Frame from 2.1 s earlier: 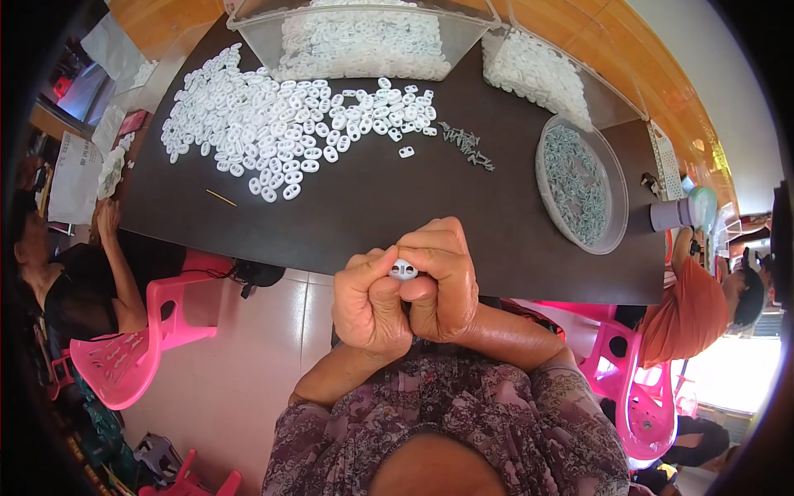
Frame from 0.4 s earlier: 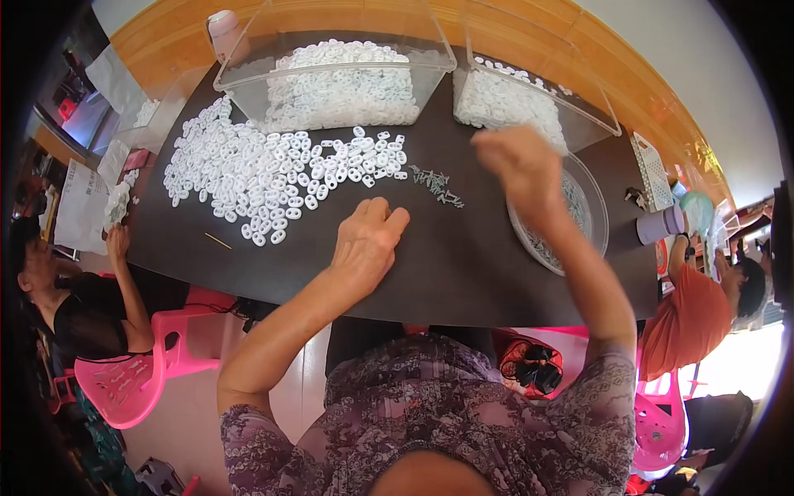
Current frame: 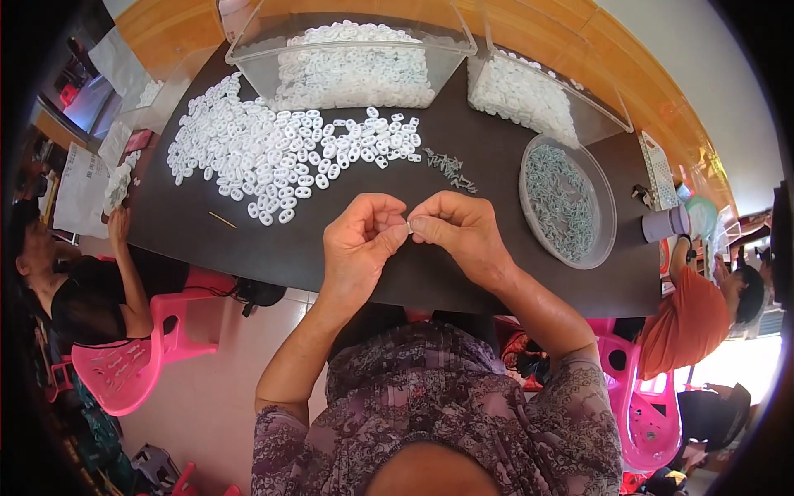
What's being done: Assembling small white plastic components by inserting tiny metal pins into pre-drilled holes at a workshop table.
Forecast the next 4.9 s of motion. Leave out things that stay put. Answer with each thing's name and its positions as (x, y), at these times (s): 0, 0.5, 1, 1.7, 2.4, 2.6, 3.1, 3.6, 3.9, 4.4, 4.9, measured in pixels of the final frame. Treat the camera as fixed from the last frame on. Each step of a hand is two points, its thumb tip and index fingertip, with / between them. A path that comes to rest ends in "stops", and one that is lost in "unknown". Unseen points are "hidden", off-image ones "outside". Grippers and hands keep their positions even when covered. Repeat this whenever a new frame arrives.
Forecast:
white plastic insert piece: (408, 227) (395, 228) (379, 232) (363, 231) stops
left hand: (408, 227)/(402, 209) (396, 230)/(396, 223) (379, 229)/(384, 223) (362, 224)/(362, 226) (370, 228)/(371, 227) stops
right hand: (416, 224)/(412, 222) (404, 231)/(401, 225) (398, 229)/(396, 226) (399, 219)/(393, 211) (415, 160)/(401, 152) (409, 164)/(399, 157) (461, 165)/(454, 158) (447, 166)/(435, 160) (444, 173)/(437, 169) (428, 174)/(431, 173) (432, 186)/(428, 185)

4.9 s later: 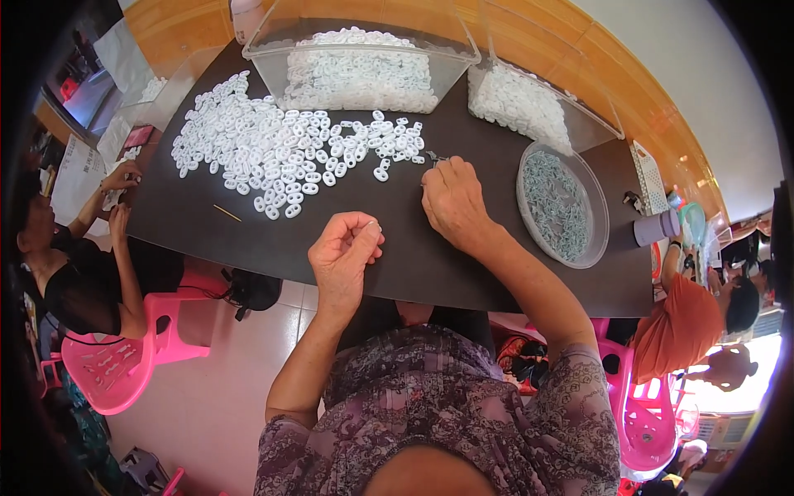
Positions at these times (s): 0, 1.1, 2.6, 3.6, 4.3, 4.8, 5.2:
white plastic insert piece: (375, 223) (381, 238) (376, 237) (363, 233) (364, 231) (363, 229) (371, 235)
tiny grey metal pin: hidden (390, 235) (382, 239) (372, 230) (373, 229) (372, 226) (378, 229)
white oval two-hole plastic shell: (381, 174) (381, 174) (381, 174) (381, 174) (382, 174) (391, 201) (387, 222)
left hand: (375, 225)/(375, 223) (383, 241)/(385, 237) (375, 240)/(380, 233) (360, 234)/(365, 228) (360, 233)/(364, 226) (360, 231)/(364, 220) (371, 238)/(372, 225)
right hand: (433, 188)/(430, 186) (398, 236)/(400, 223) (392, 234)/(387, 230) (693, 416)/outside (386, 179)/(388, 169) (397, 200)/(393, 195) (398, 218)/(390, 214)

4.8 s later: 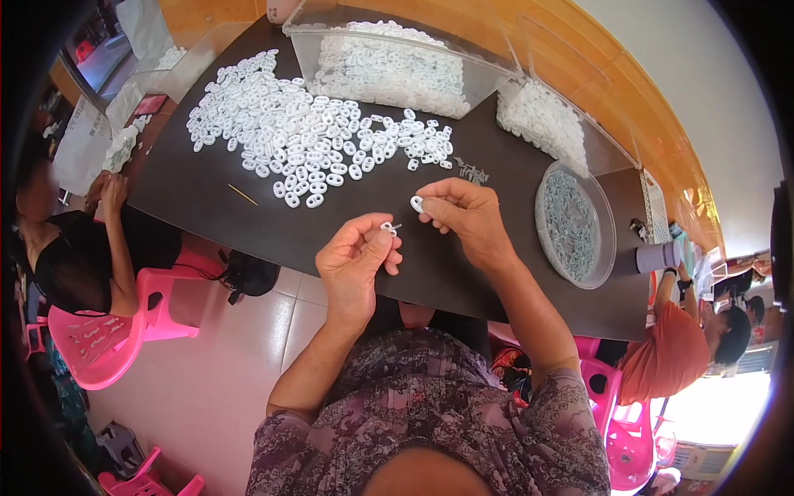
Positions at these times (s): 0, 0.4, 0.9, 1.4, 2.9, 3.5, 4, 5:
white plastic insert piece: (388, 228) (397, 235) (400, 240) (397, 236) (414, 247) (411, 251) (411, 257) (406, 272)
white oval two-hole plastic shell: (418, 203) (414, 224) (413, 226) (408, 227) (417, 239) (412, 244) (413, 249) (406, 263)
left hand: (387, 230)/(390, 219) (398, 238)/(398, 225) (402, 243)/(402, 232) (401, 241)/(401, 226) (402, 242)/(407, 224) (398, 246)/(400, 234) (396, 251)/(398, 236) (388, 267)/(393, 252)
right hand: (425, 203)/(420, 197) (425, 222)/(416, 216) (422, 225)/(414, 219) (418, 227)/(411, 220) (419, 255)/(420, 230) (413, 256)/(417, 231) (408, 262)/(417, 237) (402, 272)/(416, 249)

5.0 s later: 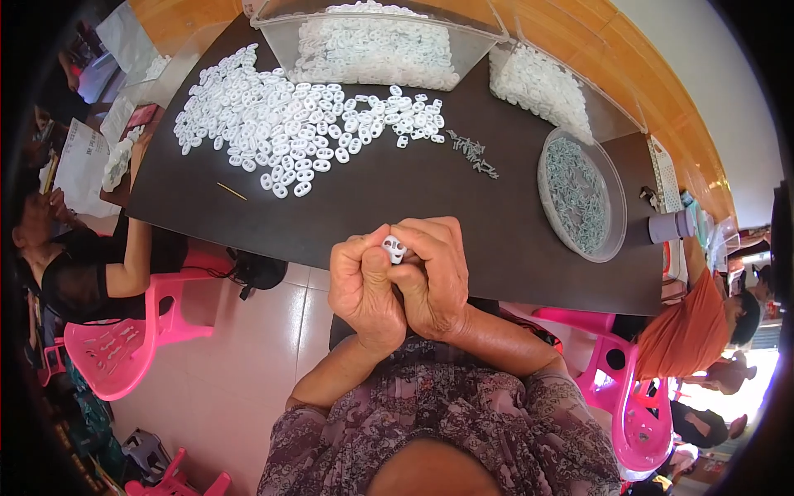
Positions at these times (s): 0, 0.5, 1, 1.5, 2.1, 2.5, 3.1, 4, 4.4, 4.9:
white plastic insert piece: (396, 257) (403, 268) (413, 242) hidden hidden hidden hidden hidden hidden hidden
white oval two-hole plastic shell: (393, 247) (403, 261) (415, 238) hidden hidden hidden hidden hidden hidden hidden
left hand: (375, 252)/(381, 236) (387, 267)/(394, 253) (394, 248)/(398, 221) (370, 162)/(381, 136) (356, 174)/(365, 163) (404, 154)/(406, 151) (423, 166)/(430, 149) (425, 204)/(425, 200) (427, 209)/(426, 205) (428, 211)/(427, 207)
right hand: (391, 257)/(402, 231) (399, 270)/(408, 246) (421, 240)/(421, 227) (592, 81)/(595, 75) (583, 66)/(584, 59) (505, 108)/(500, 99) (471, 178)/(469, 169) (466, 136)/(464, 128) (471, 134)/(466, 130) (458, 145)/(457, 144)

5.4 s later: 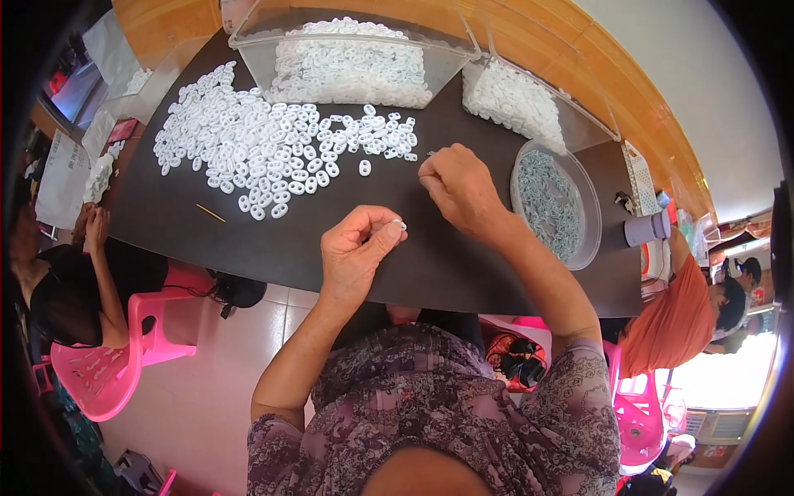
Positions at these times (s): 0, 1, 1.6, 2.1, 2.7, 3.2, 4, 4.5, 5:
white plastic insert piece: (399, 224) (397, 244) (392, 250) (360, 229) (358, 230) (374, 237) (379, 240) stops
tiny grey metal pin: hidden (406, 244) (397, 250) (369, 224) (368, 225) (383, 232) (387, 235) stops
white oval two-hole plastic shell: (365, 167) (365, 167) (365, 167) (365, 167) (370, 187) (398, 228) (398, 227) (391, 229) (389, 232)
left hand: (399, 226)/(398, 221) (398, 249)/(397, 244) (392, 253)/(388, 250) (360, 231)/(362, 224) (357, 231)/(359, 222) (372, 239)/(373, 231) (377, 245)/(377, 229) (381, 248)/(379, 235) (381, 247)/(382, 234)
right hand: (428, 178)/(432, 179) (415, 247)/(416, 233) (401, 250)/(403, 241) (386, 182)/(392, 181) (370, 192)/(379, 183) (401, 218)/(391, 221) (406, 230)/(397, 219) (403, 231)/(395, 219) (400, 233)/(392, 224)

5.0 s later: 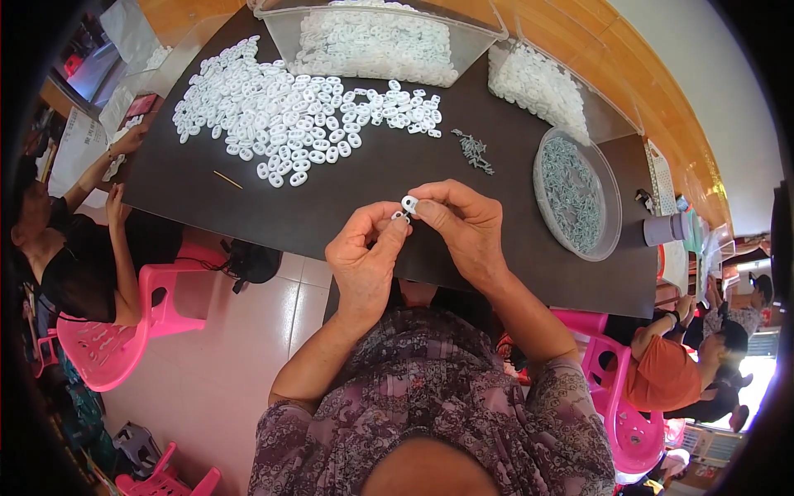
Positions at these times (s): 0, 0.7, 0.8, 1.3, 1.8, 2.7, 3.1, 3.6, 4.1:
white plastic insert piece: (401, 217) (400, 220) (398, 219) (404, 224) (404, 229) (393, 232) (389, 234) (392, 239) (393, 251)
white oval two-hole plastic shell: (409, 205) (402, 212) (401, 211) (405, 215) (404, 217) (391, 225) (389, 223) (392, 232) (392, 245)
left hand: (400, 220)/(402, 207) (399, 220)/(395, 196) (398, 219)/(395, 197) (392, 218)/(394, 202) (390, 221)/(394, 204) (376, 227)/(380, 216) (369, 230)/(375, 213) (376, 240)/(382, 217) (380, 252)/(381, 229)
right hand: (420, 207)/(412, 197) (414, 217)/(406, 203) (411, 222)/(405, 203) (408, 232)/(410, 204) (406, 234)/(409, 208) (393, 238)/(397, 211) (392, 239)/(397, 211) (390, 241)/(399, 218) (394, 250)/(398, 233)

